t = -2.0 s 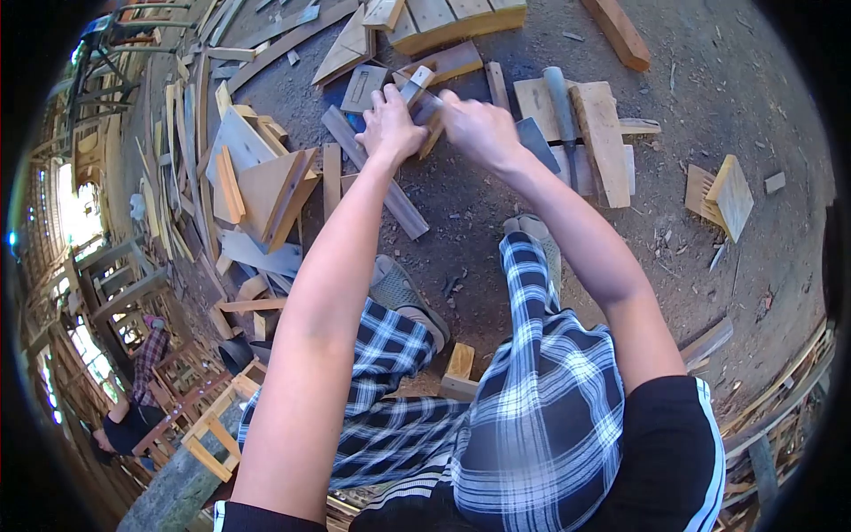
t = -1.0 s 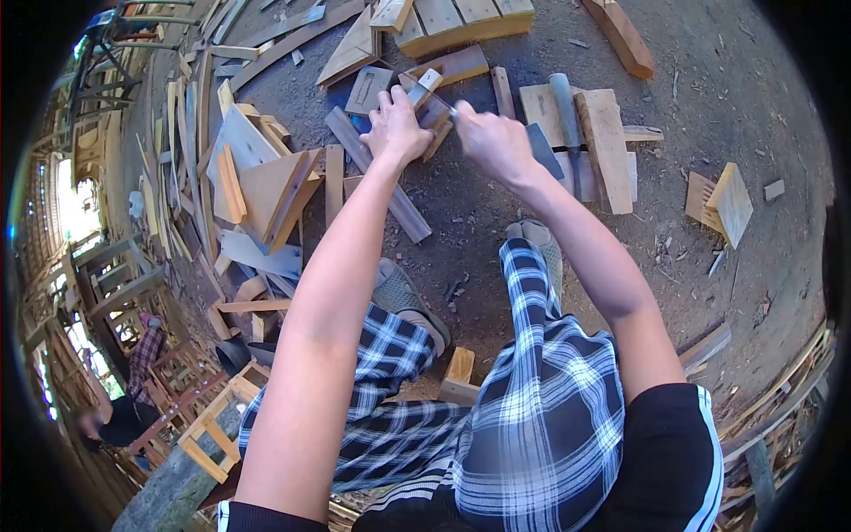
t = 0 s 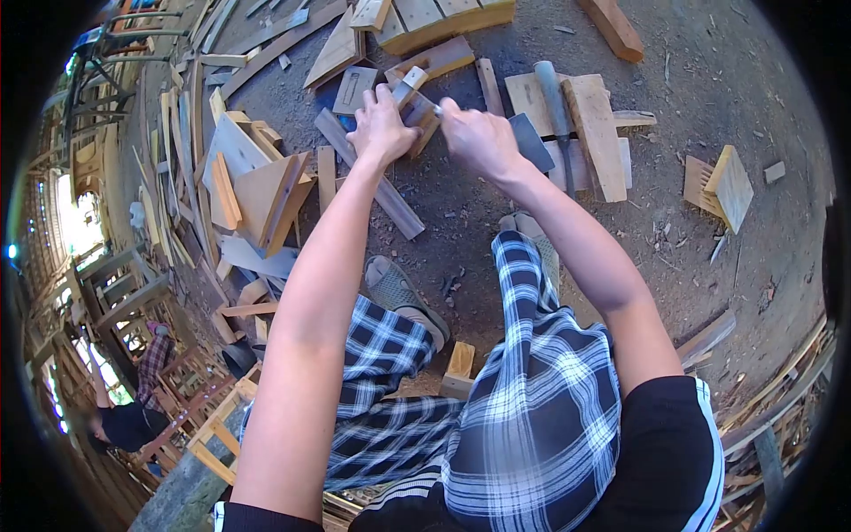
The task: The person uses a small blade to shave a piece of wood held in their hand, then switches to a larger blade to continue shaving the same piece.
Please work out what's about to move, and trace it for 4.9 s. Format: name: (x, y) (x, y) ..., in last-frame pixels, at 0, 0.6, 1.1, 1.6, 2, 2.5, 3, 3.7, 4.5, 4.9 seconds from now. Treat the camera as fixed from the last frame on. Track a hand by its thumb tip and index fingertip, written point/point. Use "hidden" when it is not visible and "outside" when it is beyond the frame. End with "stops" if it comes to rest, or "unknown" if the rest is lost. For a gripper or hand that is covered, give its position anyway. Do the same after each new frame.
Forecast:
thin-bladed hand saw: (431, 104) (453, 121) (452, 120) (450, 119) (424, 96) (424, 95) (420, 92) (458, 124) (416, 88) (444, 109)
right hand: (452, 120)/(457, 119) (476, 141)/(479, 141) (475, 139)/(479, 139) (474, 140)/(480, 142) (441, 111)/(447, 110) (442, 108)/(448, 108) (439, 107)/(445, 106) (483, 151)/(488, 150) (435, 104)/(440, 100) (469, 130)/(474, 129)

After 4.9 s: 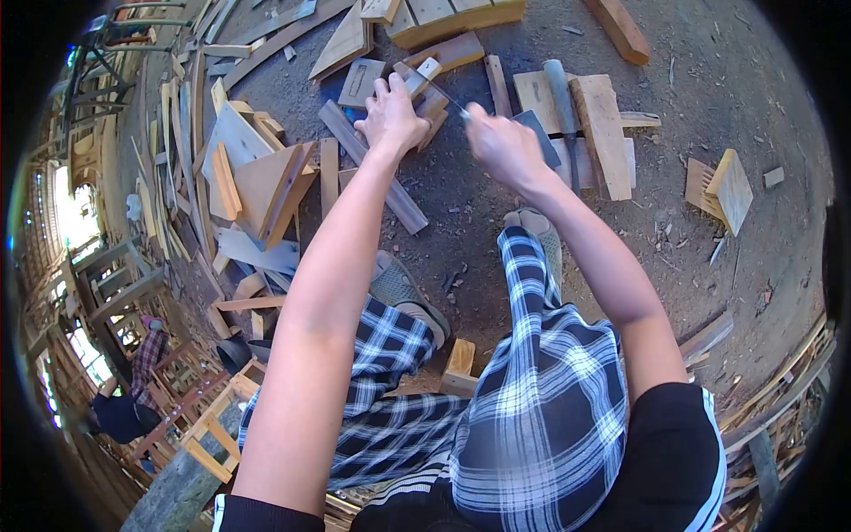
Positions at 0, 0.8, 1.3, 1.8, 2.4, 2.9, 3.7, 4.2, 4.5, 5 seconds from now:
thin-bladed hand saw: (453, 102) (449, 99) (448, 97) (446, 95) (461, 108) (461, 106) (455, 99) (459, 101) (442, 102) (435, 95)
right hand: (478, 125)/(482, 124) (472, 123)/(476, 124) (472, 120)/(475, 120) (466, 113)/(472, 115) (488, 137)/(493, 138) (486, 133)/(491, 134) (477, 120)/(481, 120) (485, 125)/(489, 125) (464, 120)/(467, 120) (457, 111)/(461, 109)

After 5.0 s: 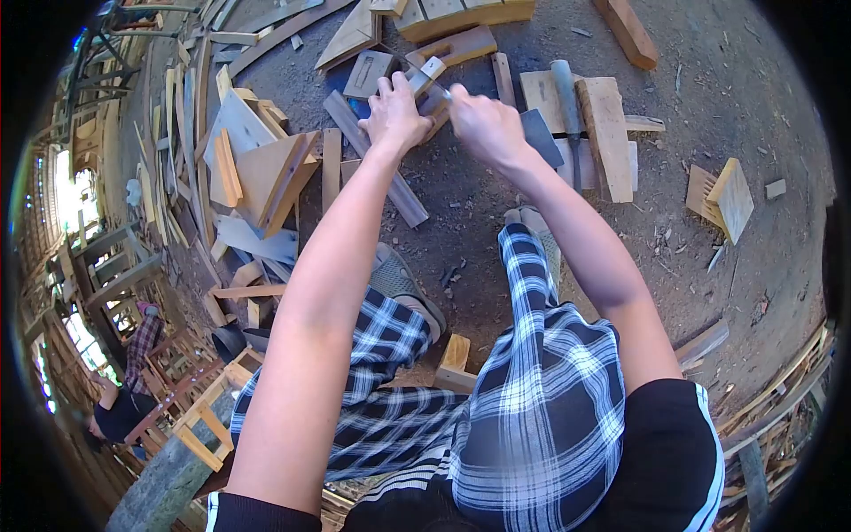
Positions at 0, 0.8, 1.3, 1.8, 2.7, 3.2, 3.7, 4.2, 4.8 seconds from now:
thin-bladed hand saw: (441, 89) (468, 115) (469, 116) (465, 109) (437, 83) (440, 85) (446, 87) (461, 103) (462, 100)
right hand: (462, 107)/(467, 105) (493, 145)/(501, 148) (497, 147)/(503, 148) (491, 135)/(496, 138) (460, 102)/(465, 103) (459, 102)/(465, 102) (469, 109)/(474, 109) (486, 133)/(492, 135) (486, 126)/(491, 128)

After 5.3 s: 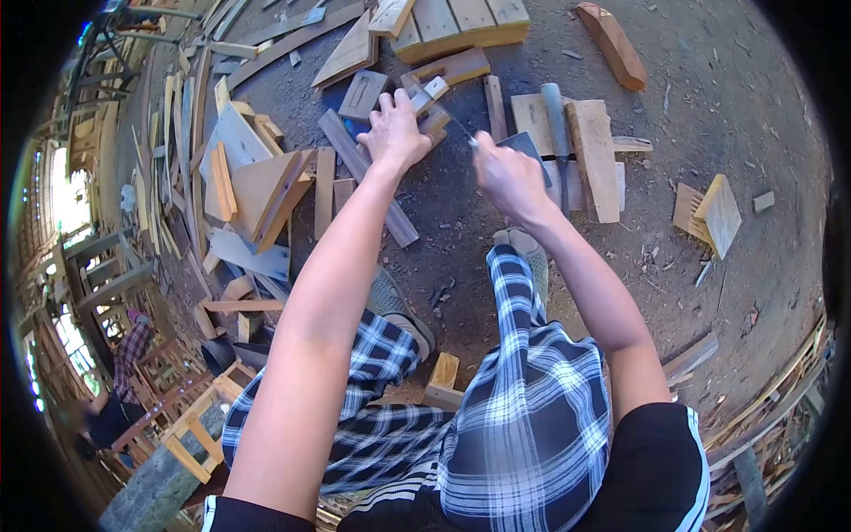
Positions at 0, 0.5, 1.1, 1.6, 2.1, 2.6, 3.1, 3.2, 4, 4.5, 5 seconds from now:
thin-bladed hand saw: (459, 125) (436, 108) (429, 108) (432, 108) (448, 123) (442, 124) (444, 124) (449, 128) (460, 136) stops
right hand: (484, 155)/(489, 153) (455, 125)/(459, 123) (452, 123)/(456, 123) (452, 126)/(456, 125) (473, 149)/(482, 149) (453, 152)/(464, 156) (467, 150)/(470, 151) (477, 158)/(480, 158) (487, 166)/(492, 166) (493, 171)/(498, 172) (493, 172)/(498, 174)

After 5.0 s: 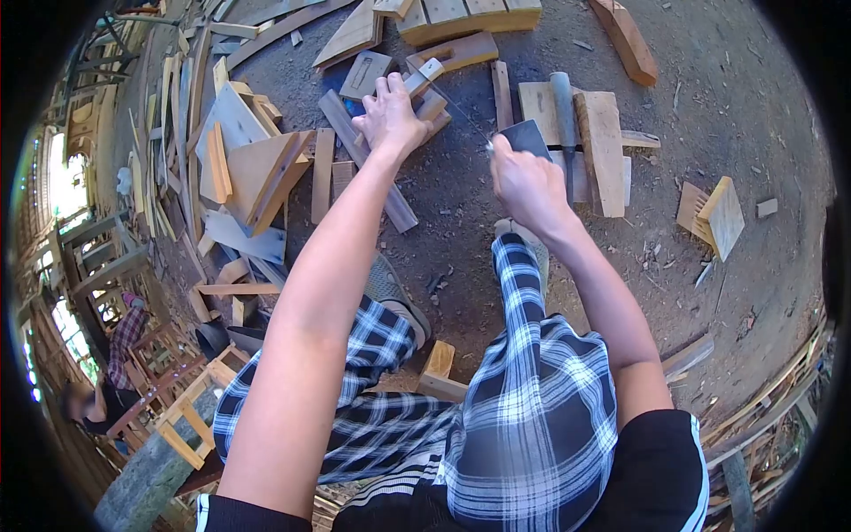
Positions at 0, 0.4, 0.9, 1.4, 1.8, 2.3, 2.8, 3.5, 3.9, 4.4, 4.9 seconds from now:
thin-bladed hand saw: (471, 125) (459, 113) (457, 109) (456, 109) (438, 90) (437, 90) (436, 85) (468, 116) (453, 105) (454, 105) (459, 110)
right hand: (499, 159)/(503, 161) (489, 150)/(492, 148) (487, 145)/(492, 148) (482, 140)/(487, 141) (459, 108)/(463, 110) (457, 111)/(462, 110) (456, 108)/(459, 106) (505, 160)/(509, 159) (482, 137)/(486, 138) (480, 141)/(486, 139) (488, 144)/(495, 146)

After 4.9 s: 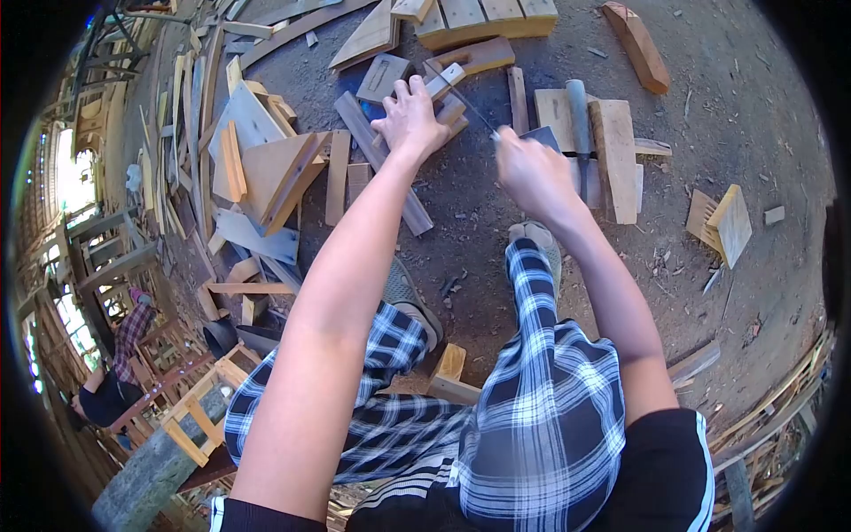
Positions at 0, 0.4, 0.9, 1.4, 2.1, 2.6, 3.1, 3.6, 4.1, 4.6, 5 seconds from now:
thin-bladed hand saw: (477, 116) (453, 91) (458, 94) (457, 93) (462, 98) (496, 126) (463, 94) (466, 96) (457, 88) (459, 91) (471, 102)
right hand: (506, 150)/(513, 152) (473, 112)/(477, 114) (476, 114)/(481, 115) (476, 117)/(479, 116) (483, 121)/(486, 120) (534, 170)/(539, 173) (488, 111)/(490, 116) (498, 123)/(502, 124) (478, 110)/(480, 111) (482, 116)/(483, 115) (495, 130)/(499, 130)

